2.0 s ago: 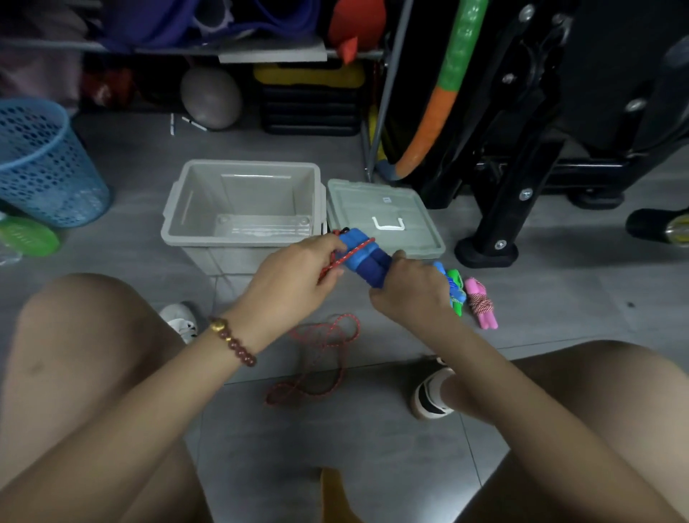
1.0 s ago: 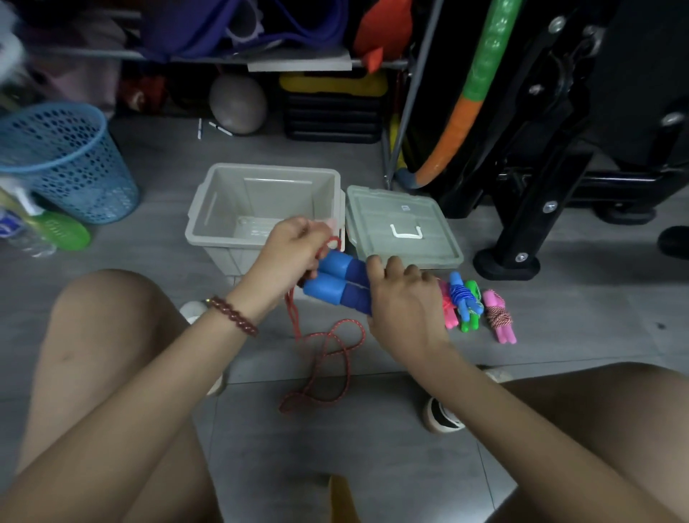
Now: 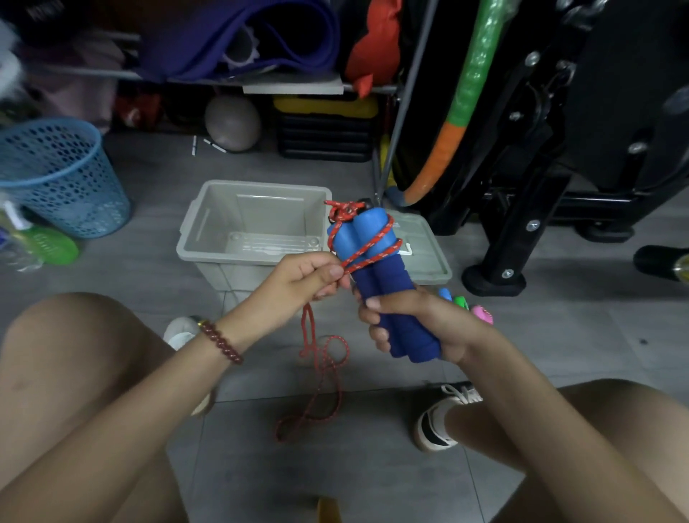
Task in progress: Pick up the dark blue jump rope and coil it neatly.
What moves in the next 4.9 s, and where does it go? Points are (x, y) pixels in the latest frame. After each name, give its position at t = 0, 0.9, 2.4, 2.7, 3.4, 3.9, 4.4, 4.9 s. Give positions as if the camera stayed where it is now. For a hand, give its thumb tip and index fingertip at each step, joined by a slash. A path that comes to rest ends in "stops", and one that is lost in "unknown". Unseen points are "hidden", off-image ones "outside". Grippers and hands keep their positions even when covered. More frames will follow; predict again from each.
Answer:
dark blue jump rope with red cord: (381, 276) (344, 258) (370, 263) (358, 272) (338, 290) (333, 295) (335, 283) (375, 250)
left hand: (349, 269)/(346, 287) (336, 233)/(325, 257) (324, 243)/(322, 237) (332, 245)/(326, 223) (327, 250)/(328, 234) (326, 253)/(334, 253) (334, 280)/(329, 237) (352, 264)/(345, 295)
right hand: (365, 312)/(358, 303) (344, 319)/(367, 236) (389, 321)/(396, 241) (391, 319)/(387, 242) (389, 312)/(359, 253) (386, 309)/(348, 257) (380, 324)/(348, 251) (391, 301)/(399, 217)

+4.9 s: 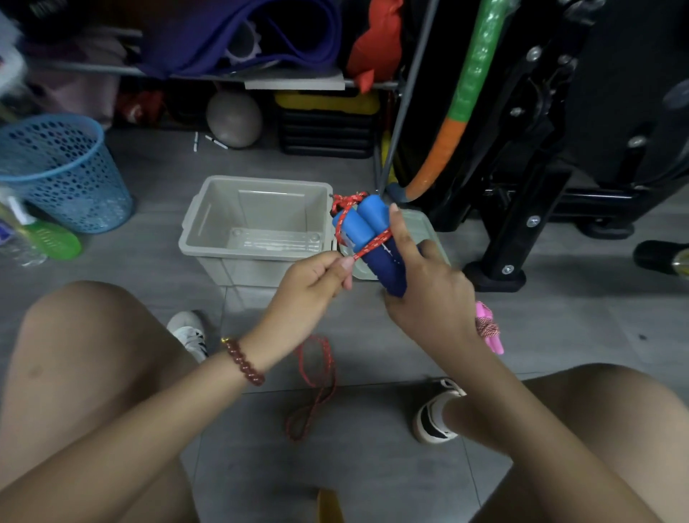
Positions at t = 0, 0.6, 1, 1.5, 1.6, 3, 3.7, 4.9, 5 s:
dark blue jump rope with red cord: (377, 243) (384, 243) (373, 244) (419, 243) (419, 251) (402, 244) (402, 243) (360, 299) (365, 293)
left hand: (354, 256)/(347, 286) (342, 260)/(335, 278) (336, 251)/(318, 270) (319, 280)/(308, 283) (323, 283)/(311, 282) (334, 265)/(355, 286) (333, 283)/(344, 297) (308, 260)/(326, 253) (328, 271)/(335, 269)
right hand: (393, 293)/(401, 210) (393, 284)/(412, 204) (373, 287)/(390, 211) (429, 292)/(391, 264) (432, 310)/(388, 279) (413, 285)/(431, 206) (393, 293)/(420, 219) (378, 329)/(382, 274) (381, 320)/(390, 277)

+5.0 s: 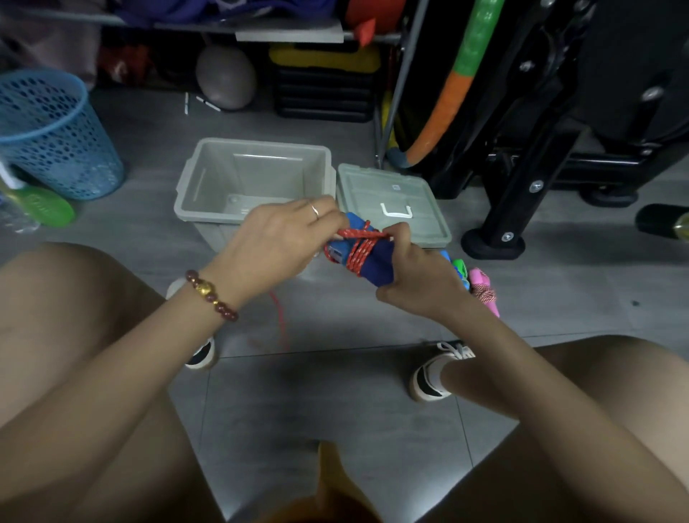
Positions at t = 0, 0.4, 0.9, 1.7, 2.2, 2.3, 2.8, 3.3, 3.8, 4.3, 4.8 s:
dark blue jump rope with red cord: (364, 251) (383, 218) (411, 212) (403, 209) (413, 207) (415, 207) (412, 207) (350, 354) (347, 275) (399, 211) (447, 205)
left hand: (327, 227)/(334, 225) (348, 253)/(338, 256) (340, 237)/(324, 246) (347, 267)/(344, 279) (347, 258)/(336, 284) (350, 267)/(343, 292) (328, 252)/(329, 269) (316, 226)/(312, 228) (349, 236)/(335, 222) (355, 260)/(343, 260) (307, 267)/(295, 275)
right hand: (380, 279)/(389, 236) (389, 248)/(409, 215) (408, 250)/(440, 214) (395, 253)/(426, 221) (405, 250)/(434, 219) (408, 247)/(438, 216) (419, 257)/(429, 213) (385, 378)/(363, 332) (355, 309)/(367, 258) (397, 245)/(424, 215) (453, 233)/(471, 191)

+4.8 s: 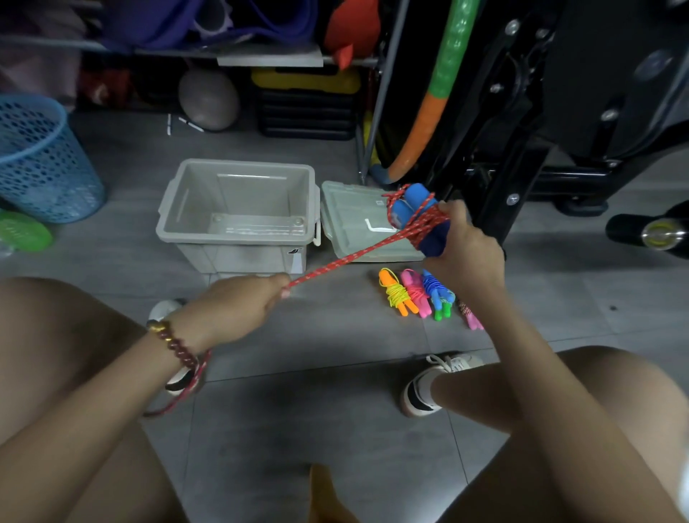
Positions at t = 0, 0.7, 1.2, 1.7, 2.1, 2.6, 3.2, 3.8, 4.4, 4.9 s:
dark blue jump rope with red cord: (425, 223) (425, 212) (405, 279) (336, 329) (373, 239) (395, 212) (410, 207) (349, 323) (355, 266) (366, 225)
left hand: (290, 288)/(279, 297) (295, 271)/(294, 290) (317, 273)/(322, 279) (339, 236)/(335, 236) (355, 276)/(354, 271) (338, 250)/(339, 255) (321, 248)/(333, 262) (331, 262)/(336, 255) (343, 248)/(346, 243) (343, 226)/(349, 218)
right hand: (433, 249)/(448, 208) (415, 248)/(443, 217) (430, 324)/(383, 293) (353, 358)/(355, 296) (363, 275)/(391, 237) (385, 251)/(420, 213) (422, 239)/(414, 213) (378, 358)/(356, 310) (359, 301)/(364, 217) (351, 261)/(363, 209)

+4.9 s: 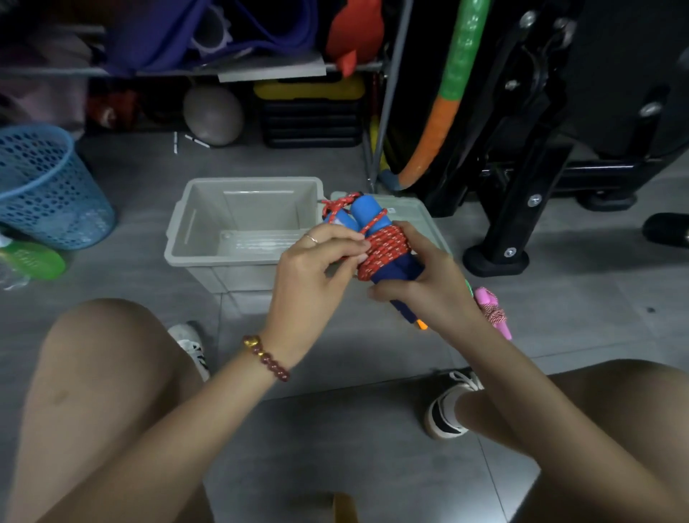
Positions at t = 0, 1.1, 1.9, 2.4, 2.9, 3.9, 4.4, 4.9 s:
dark blue jump rope with red cord: (382, 251) (370, 225) (355, 228) (360, 218) (357, 218) (355, 242) (342, 301) (321, 251)
left hand: (357, 254)/(363, 244) (348, 224)/(353, 213) (324, 235)/(327, 217) (325, 226)/(332, 215) (327, 234)/(334, 220) (333, 237)/(347, 226) (340, 260)/(332, 265) (288, 233)/(292, 234)
right hand: (367, 291)/(378, 232) (349, 248)/(380, 191) (332, 258)/(362, 215) (329, 237)/(382, 198) (347, 251)/(364, 191) (342, 257)/(345, 209) (320, 308)/(310, 273) (305, 285)/(337, 208)

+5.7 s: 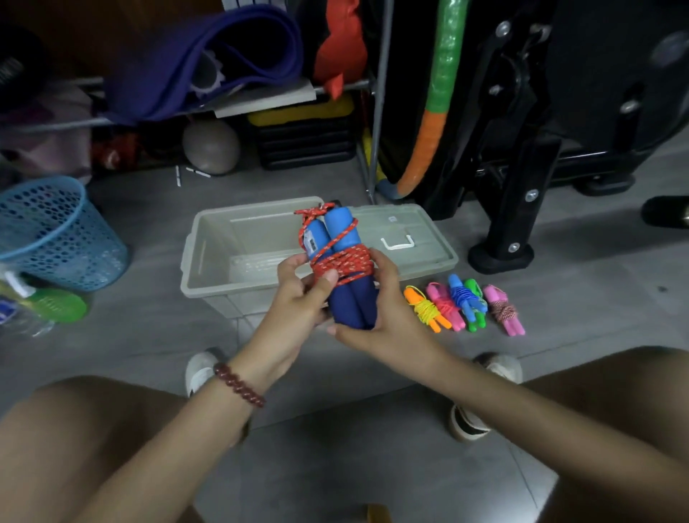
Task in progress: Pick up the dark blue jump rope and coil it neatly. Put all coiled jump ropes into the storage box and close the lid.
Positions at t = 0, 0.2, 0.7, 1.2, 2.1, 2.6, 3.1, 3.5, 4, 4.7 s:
dark blue jump rope with red cord: (344, 265) (355, 257) (357, 289) (298, 273) (289, 319) (294, 325) (269, 317) (256, 318) (261, 327) (261, 327)
orange jump rope with yellow cord: (425, 310) (423, 307) (421, 304) (378, 284) (337, 303) (343, 299) (306, 312) (282, 319) stops
grey plastic storage box: (256, 254) (256, 254) (256, 254) (256, 254) (291, 278) (295, 292) (295, 300) stops
left hand: (328, 266)/(315, 250) (345, 254)/(335, 237) (359, 282)/(349, 269) (306, 271)/(301, 265) (284, 304)/(284, 317) (291, 308)/(291, 319) (265, 308)/(259, 315) (265, 325)/(258, 323) (359, 284)/(363, 278) (435, 310)/(449, 302)
right hand: (328, 328)/(360, 249) (399, 284)/(397, 264) (424, 316)/(436, 294) (369, 296)/(372, 290) (333, 320)/(345, 298) (335, 312)/(353, 293) (292, 321)/(307, 316) (289, 323)/(281, 296) (420, 276)/(413, 266) (465, 307)/(482, 306)

